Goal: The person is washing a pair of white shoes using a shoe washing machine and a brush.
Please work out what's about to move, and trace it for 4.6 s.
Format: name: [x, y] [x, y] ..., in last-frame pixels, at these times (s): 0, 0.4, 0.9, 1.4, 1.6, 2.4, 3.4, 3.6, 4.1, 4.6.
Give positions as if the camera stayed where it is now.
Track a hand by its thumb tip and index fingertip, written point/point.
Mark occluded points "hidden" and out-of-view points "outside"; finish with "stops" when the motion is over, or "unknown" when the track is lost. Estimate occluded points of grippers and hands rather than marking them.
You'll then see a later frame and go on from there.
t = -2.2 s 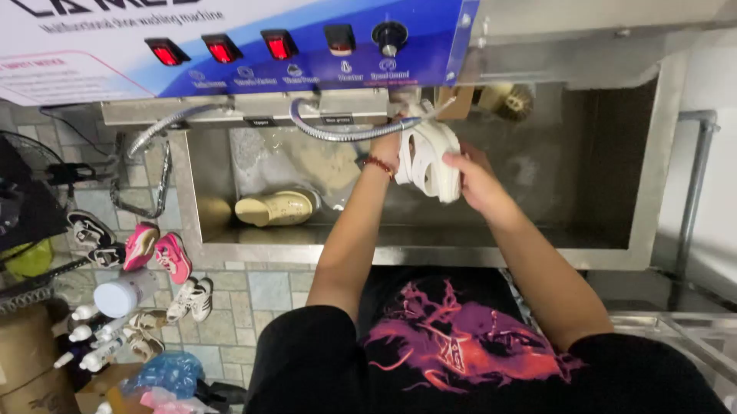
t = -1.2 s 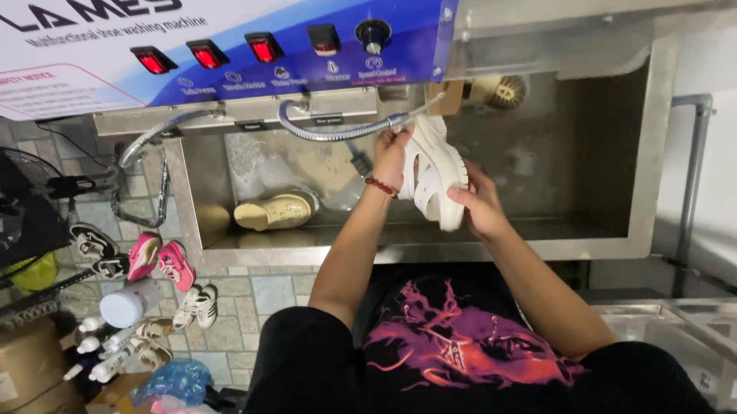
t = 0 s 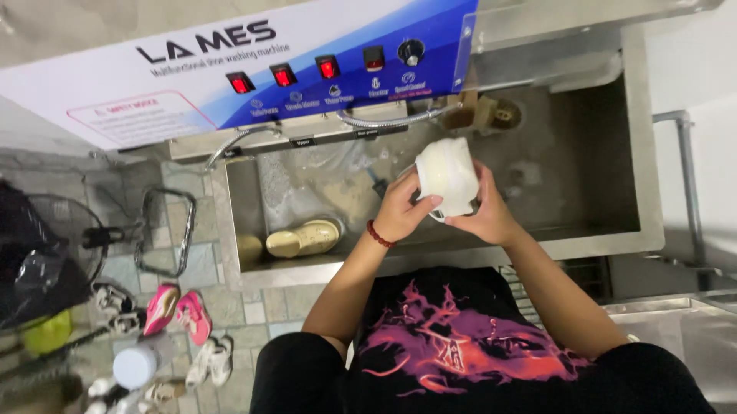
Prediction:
white platform sandal: [447, 177] [441, 179] [447, 190] [456, 168] [454, 162] [454, 151] [453, 147] [455, 146] [464, 151] [475, 153]
left hand: [438, 198]/[435, 178] [436, 209]/[422, 185] [447, 217]/[427, 194] [460, 144]/[444, 143] [456, 137]/[439, 136] [462, 156]/[440, 133] [464, 150]/[440, 129] [467, 154]/[444, 124] [478, 175]/[456, 129] [487, 183]/[471, 129]
right hand: [447, 221]/[465, 160] [445, 207]/[476, 164] [433, 218]/[470, 165] [453, 177]/[465, 152] [452, 169]/[467, 144] [437, 176]/[474, 148] [433, 176]/[468, 153] [433, 176]/[473, 150] [445, 174]/[478, 152] [457, 180]/[482, 146]

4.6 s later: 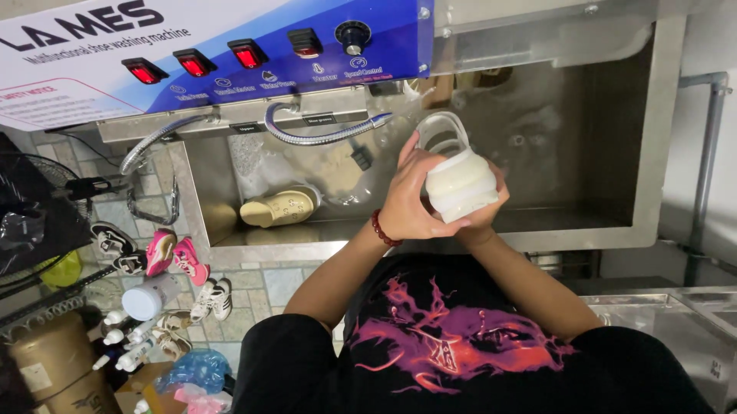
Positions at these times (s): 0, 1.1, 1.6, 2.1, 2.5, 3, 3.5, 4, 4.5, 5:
white platform sandal: [457, 178] [442, 146] [443, 149] [432, 179] [442, 186] [450, 187] [436, 159] [442, 155] [457, 172] [453, 181]
left hand: [466, 220]/[449, 159] [451, 135]/[438, 114] [455, 150]/[437, 121] [428, 225]/[422, 159] [436, 229]/[436, 160] [455, 236]/[443, 168] [441, 144]/[427, 128] [446, 144]/[433, 132] [458, 202]/[437, 181] [455, 215]/[434, 195]
right hand: [436, 206]/[470, 161] [414, 163]/[454, 146] [418, 172]/[456, 153] [420, 210]/[465, 182] [424, 212]/[477, 193] [458, 187]/[468, 166] [448, 168]/[434, 135] [453, 171]/[437, 133] [448, 205]/[468, 147] [447, 209]/[456, 150]

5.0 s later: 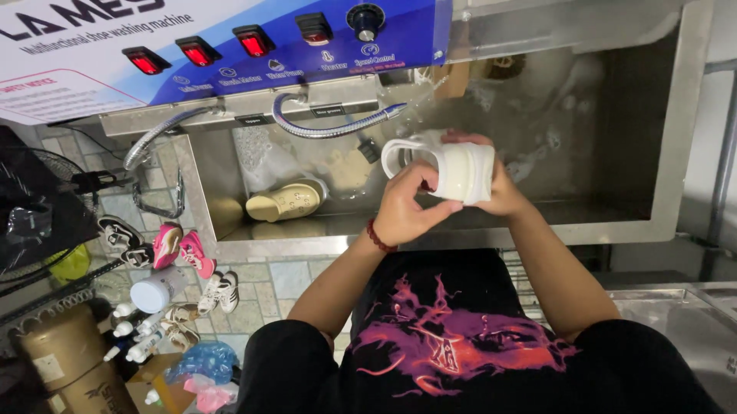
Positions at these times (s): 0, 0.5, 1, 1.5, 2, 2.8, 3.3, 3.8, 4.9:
white platform sandal: [456, 171] [440, 173] [443, 159] [447, 169] [460, 158] [445, 158] [444, 152] [443, 147] [448, 119]
left hand: [458, 205]/[436, 185] [444, 136]/[415, 113] [451, 123]/[445, 105] [455, 144]/[443, 114] [476, 182]/[454, 129] [453, 117]/[430, 95] [442, 106]/[425, 83] [407, 91]/[417, 86] [418, 81]/[423, 73]
right hand: [449, 200]/[459, 140] [471, 131]/[439, 135] [476, 117]/[436, 124] [486, 131]/[446, 132] [464, 166]/[472, 117] [455, 121]/[445, 125] [449, 108]/[437, 112] [458, 99]/[443, 106] [491, 79]/[472, 77]

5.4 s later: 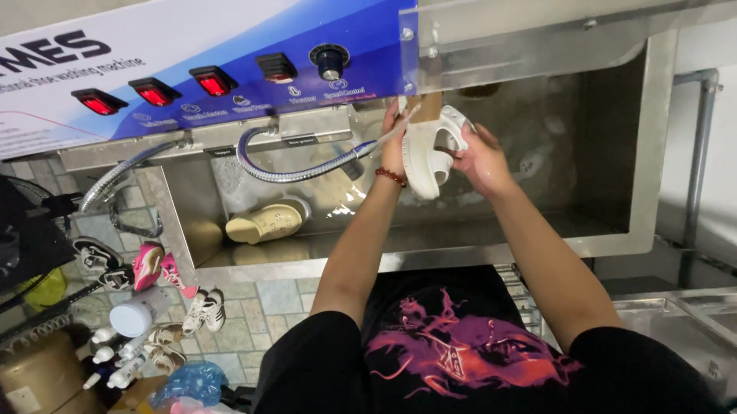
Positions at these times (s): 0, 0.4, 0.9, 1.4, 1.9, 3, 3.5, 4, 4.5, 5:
white platform sandal: [428, 149] [419, 165] [403, 180] [420, 160] [429, 155] [419, 151] [401, 155] [421, 170] [415, 161] [422, 159]
left hand: [406, 114]/[402, 98] [397, 142]/[396, 120] [390, 149]/[409, 137] [378, 150]/[403, 136] [389, 115]/[408, 116] [387, 104]/[405, 105] [368, 130]/[391, 123] [391, 149]/[405, 140] [385, 115]/[405, 112] [388, 116]/[408, 116]
right hand: [466, 124]/[452, 120] [459, 150]/[444, 147] [452, 172]/[448, 182] [477, 154]/[453, 167] [464, 148]/[445, 146] [445, 150]/[427, 133] [421, 168]/[409, 161] [467, 165]/[476, 164] [440, 132]/[435, 111] [453, 126]/[452, 102]

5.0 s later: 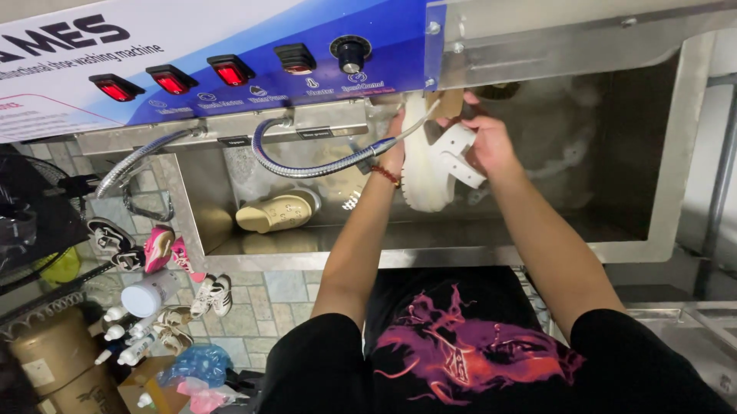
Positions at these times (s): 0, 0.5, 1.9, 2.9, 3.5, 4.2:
white platform sandal: [433, 155] [437, 154] [424, 156] [411, 152] [430, 153] [417, 153]
left hand: [399, 110]/[419, 111] [400, 102]/[422, 101] [395, 117]/[415, 115] [395, 109]/[428, 101] [398, 121]/[419, 115] [369, 125]/[378, 116]
right hand: [467, 123]/[467, 98] [474, 113]/[470, 87] [450, 132]/[463, 82] [412, 119]/[424, 88] [457, 131]/[453, 107] [436, 112]/[430, 106]

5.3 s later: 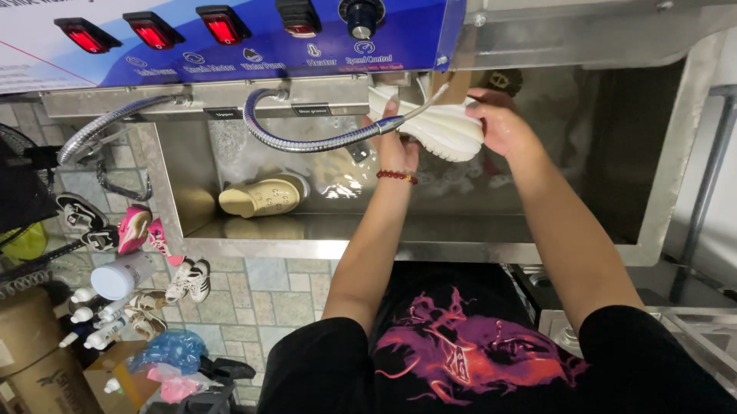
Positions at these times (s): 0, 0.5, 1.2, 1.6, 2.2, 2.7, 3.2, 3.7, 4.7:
white platform sandal: [432, 124] [431, 133] [426, 131] [425, 141] [419, 138] [417, 134] [423, 139] [420, 124] [412, 134]
left hand: [392, 106]/[366, 111] [402, 125]/[383, 113] [417, 119]/[370, 120] [421, 141]/[373, 116] [427, 154]/[415, 132] [429, 157]/[415, 130] [431, 180]/[409, 135] [398, 144]/[379, 116] [400, 169]/[375, 139]
right hand: [470, 111]/[458, 92] [473, 132]/[454, 110] [452, 119]/[447, 104] [457, 139]/[441, 121] [449, 133]/[447, 130] [448, 134]/[449, 130] [452, 118]/[442, 116] [444, 134]/[436, 121] [452, 107]/[449, 96]

